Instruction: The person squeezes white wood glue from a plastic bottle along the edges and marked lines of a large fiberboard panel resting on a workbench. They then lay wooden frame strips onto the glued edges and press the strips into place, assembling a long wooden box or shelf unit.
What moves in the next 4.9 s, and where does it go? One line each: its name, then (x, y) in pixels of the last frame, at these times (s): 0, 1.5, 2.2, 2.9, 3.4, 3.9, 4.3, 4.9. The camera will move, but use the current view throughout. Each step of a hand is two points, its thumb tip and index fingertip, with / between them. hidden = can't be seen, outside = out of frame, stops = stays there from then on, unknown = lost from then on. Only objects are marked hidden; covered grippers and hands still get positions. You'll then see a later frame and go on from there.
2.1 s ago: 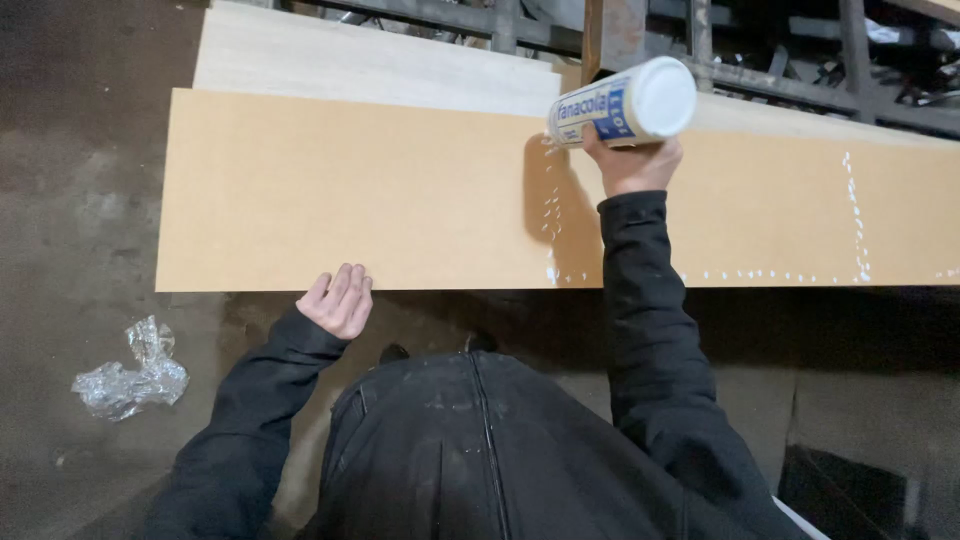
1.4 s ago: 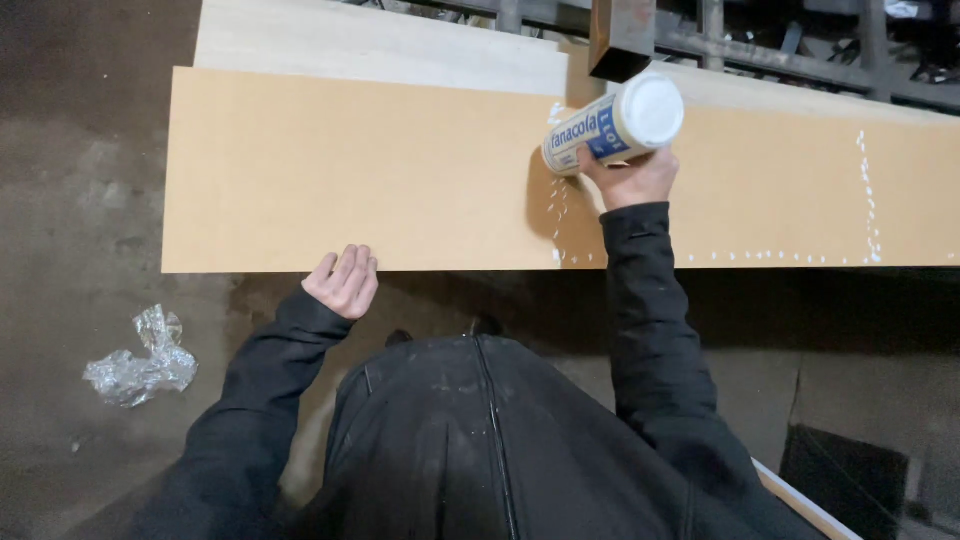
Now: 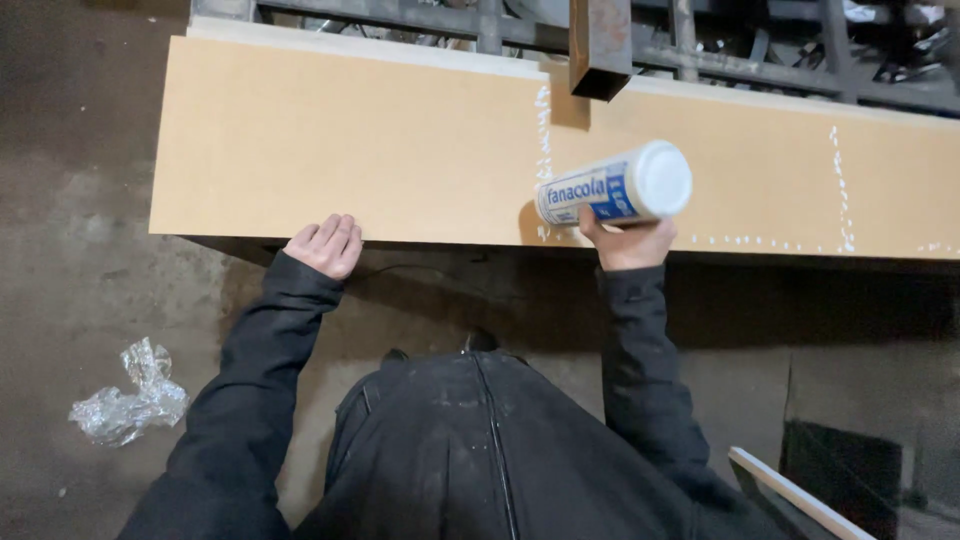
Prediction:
white Fanacola glue bottle: (615, 187) (566, 190) (622, 198) (664, 197) (650, 188) (662, 216) (611, 211) (631, 208)
left hand: (351, 234)/(352, 226) (327, 292)/(322, 282) (321, 302)/(316, 291) (336, 307)/(333, 297) (339, 313)/(337, 304) (343, 315)/(341, 307) (348, 315)/(347, 307) (351, 322)/(349, 315)
right hand: (583, 212)/(622, 182) (533, 218)/(563, 190) (590, 215)/(632, 195) (629, 208)/(672, 194) (619, 206)/(670, 189) (626, 227)/(674, 218) (579, 227)/(619, 207) (598, 221)/(642, 212)

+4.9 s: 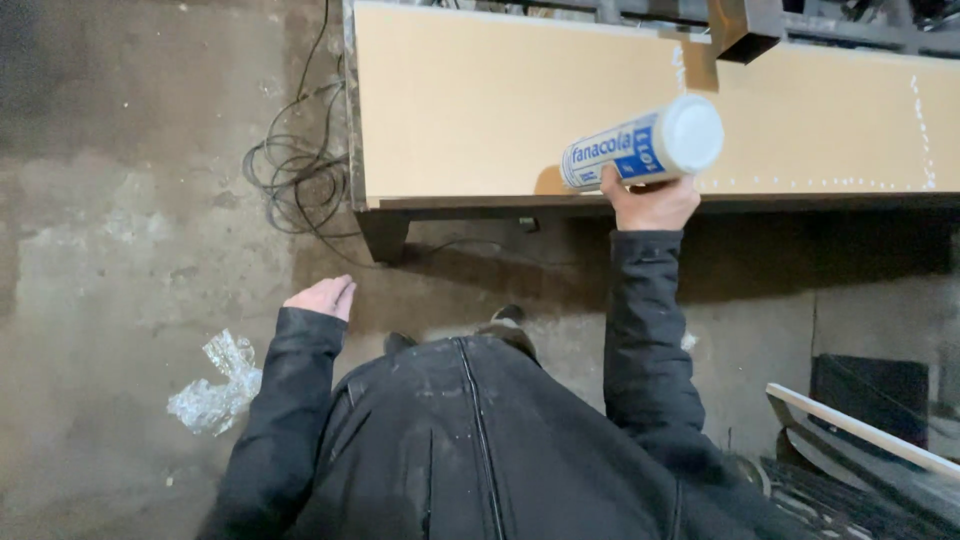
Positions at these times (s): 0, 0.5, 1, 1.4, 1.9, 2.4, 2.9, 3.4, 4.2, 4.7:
white Fanacola glue bottle: (642, 147) (625, 146) (627, 150) (643, 156) (607, 157) (599, 145) (586, 135) (565, 131) (508, 132) (486, 130)
left hand: (352, 287)/(348, 280) (355, 291)/(350, 286) (356, 289)/(352, 282) (359, 292)/(357, 285) (363, 292)/(359, 284) (363, 290)/(360, 284) (366, 290)/(361, 284) (369, 287)/(365, 283) (371, 290)/(367, 287) (373, 292)/(369, 290)
right hand: (609, 164)/(652, 151) (598, 169)/(648, 144) (598, 170)/(638, 142) (609, 174)/(646, 149) (577, 183)/(619, 153) (572, 176)/(609, 143) (554, 171)/(584, 146) (535, 166)/(559, 132) (488, 176)/(505, 139) (465, 175)/(485, 128)

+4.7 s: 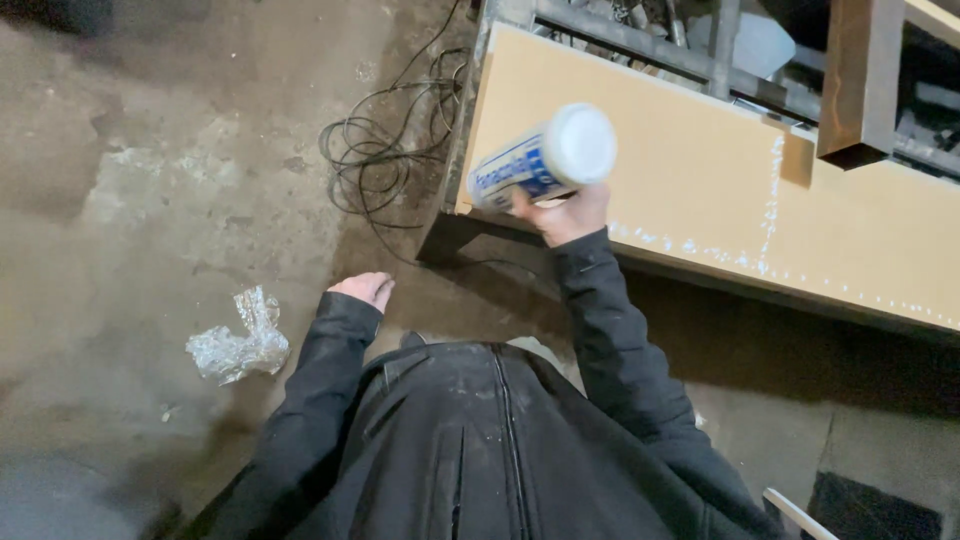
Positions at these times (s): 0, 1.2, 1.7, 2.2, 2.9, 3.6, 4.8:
white Fanacola glue bottle: (543, 158) (578, 90) (602, 69) (618, 15) (616, 8) (614, 69) (631, 10)
right hand: (514, 194)/(543, 155) (538, 119)/(578, 81) (566, 103)/(602, 70) (579, 42)/(610, 15) (580, 43)/(610, 8) (576, 103)/(602, 70) (598, 41)/outside

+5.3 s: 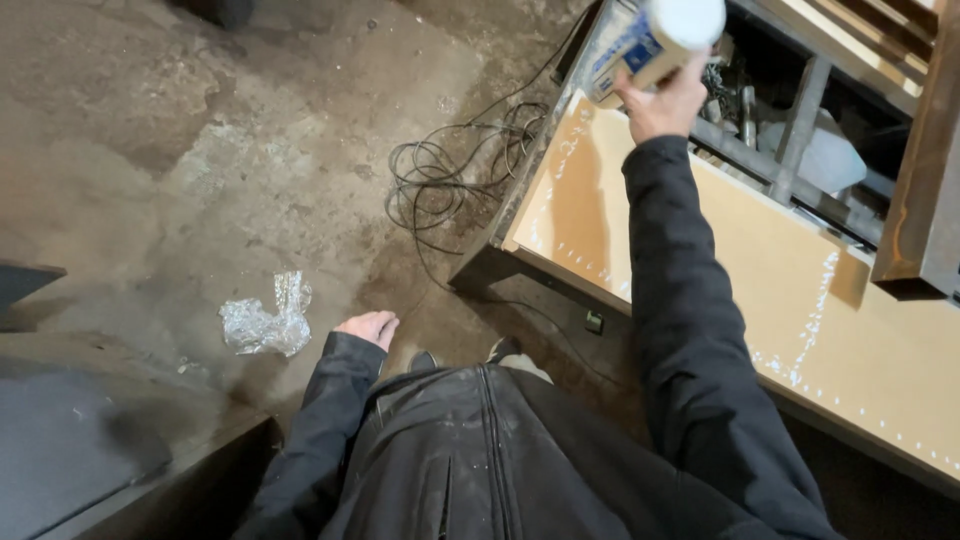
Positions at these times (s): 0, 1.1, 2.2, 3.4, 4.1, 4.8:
white Fanacola glue bottle: (654, 44) (573, 164) (594, 190) (633, 200) (609, 192) (633, 211)
left hand: (396, 320)/(392, 317) (396, 311)/(392, 309) (406, 311)/(401, 310) (561, 213)/(595, 178) (430, 291)/(431, 278) (437, 295)/(440, 283)
right hand: (621, 69)/(684, 27) (541, 204)/(579, 164) (566, 220)/(608, 191) (586, 218)/(612, 196) (566, 213)/(600, 193) (564, 224)/(595, 210)

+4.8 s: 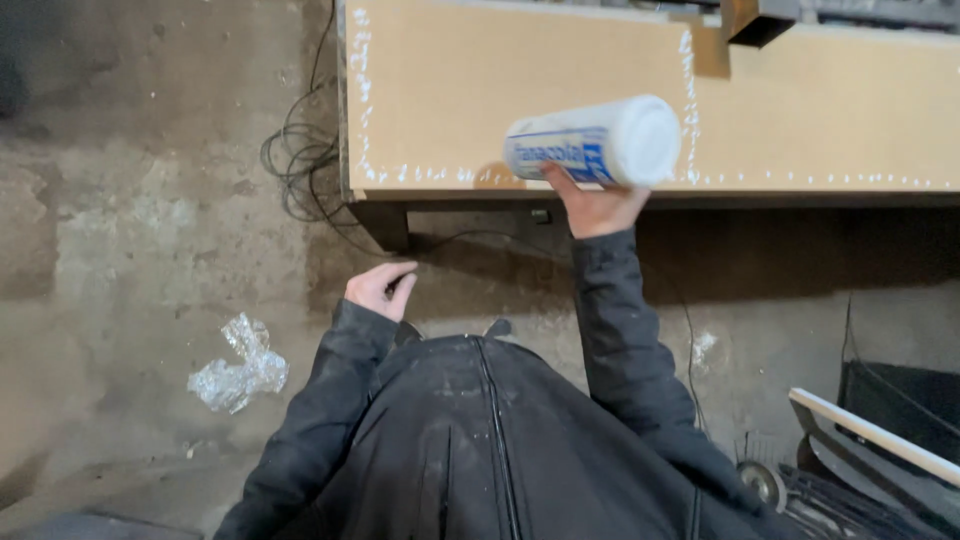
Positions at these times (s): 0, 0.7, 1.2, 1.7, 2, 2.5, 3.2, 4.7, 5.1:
white Fanacola glue bottle: (593, 144) (610, 157) (605, 156) (616, 174) (594, 154) (576, 145) (929, 218) (945, 163) (943, 172)
left hand: (411, 279)/(411, 266) (413, 285)/(414, 273) (415, 290)/(416, 279) (416, 287)/(417, 276) (421, 294)/(424, 283) (429, 291)/(430, 279) (530, 290)/(532, 279) (652, 305)/(643, 290) (652, 304)/(645, 288)
right hand: (523, 175)/(553, 152) (569, 174)/(597, 158) (567, 178)/(609, 161) (574, 186)/(610, 171) (557, 178)/(601, 156) (536, 175)/(574, 148) (886, 212)/(948, 217) (903, 169)/(936, 158) (903, 173)/(940, 159)

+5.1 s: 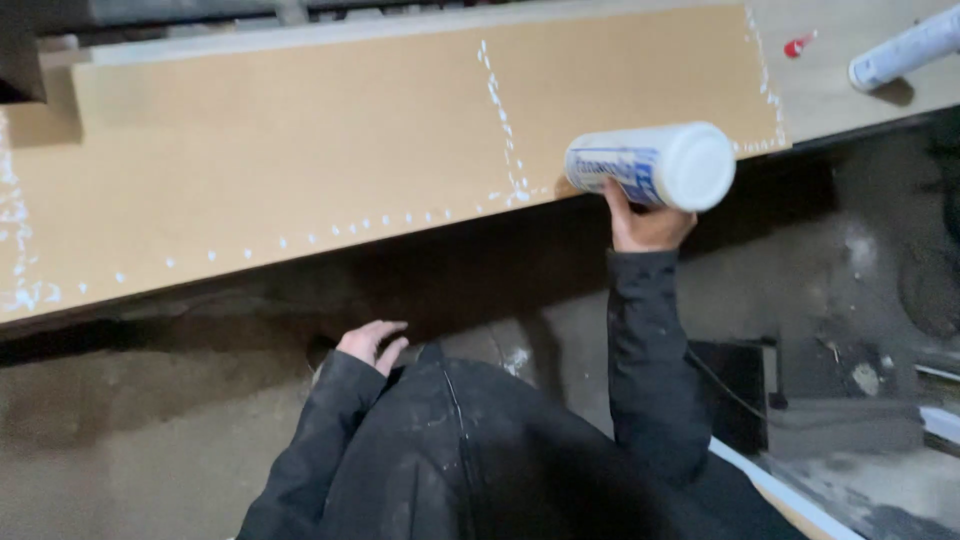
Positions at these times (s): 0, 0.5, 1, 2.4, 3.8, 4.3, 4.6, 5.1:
white Fanacola glue bottle: (650, 166) (649, 122) (663, 101) (641, 178) (587, 181) (590, 183) (542, 142) (562, 142)
right hand: (605, 174)/(651, 151) (596, 152)/(650, 123) (627, 140)/(686, 117) (614, 193)/(666, 171) (553, 210)/(610, 167) (536, 195)/(577, 157) (526, 180)/(574, 134) (522, 162)/(564, 125)

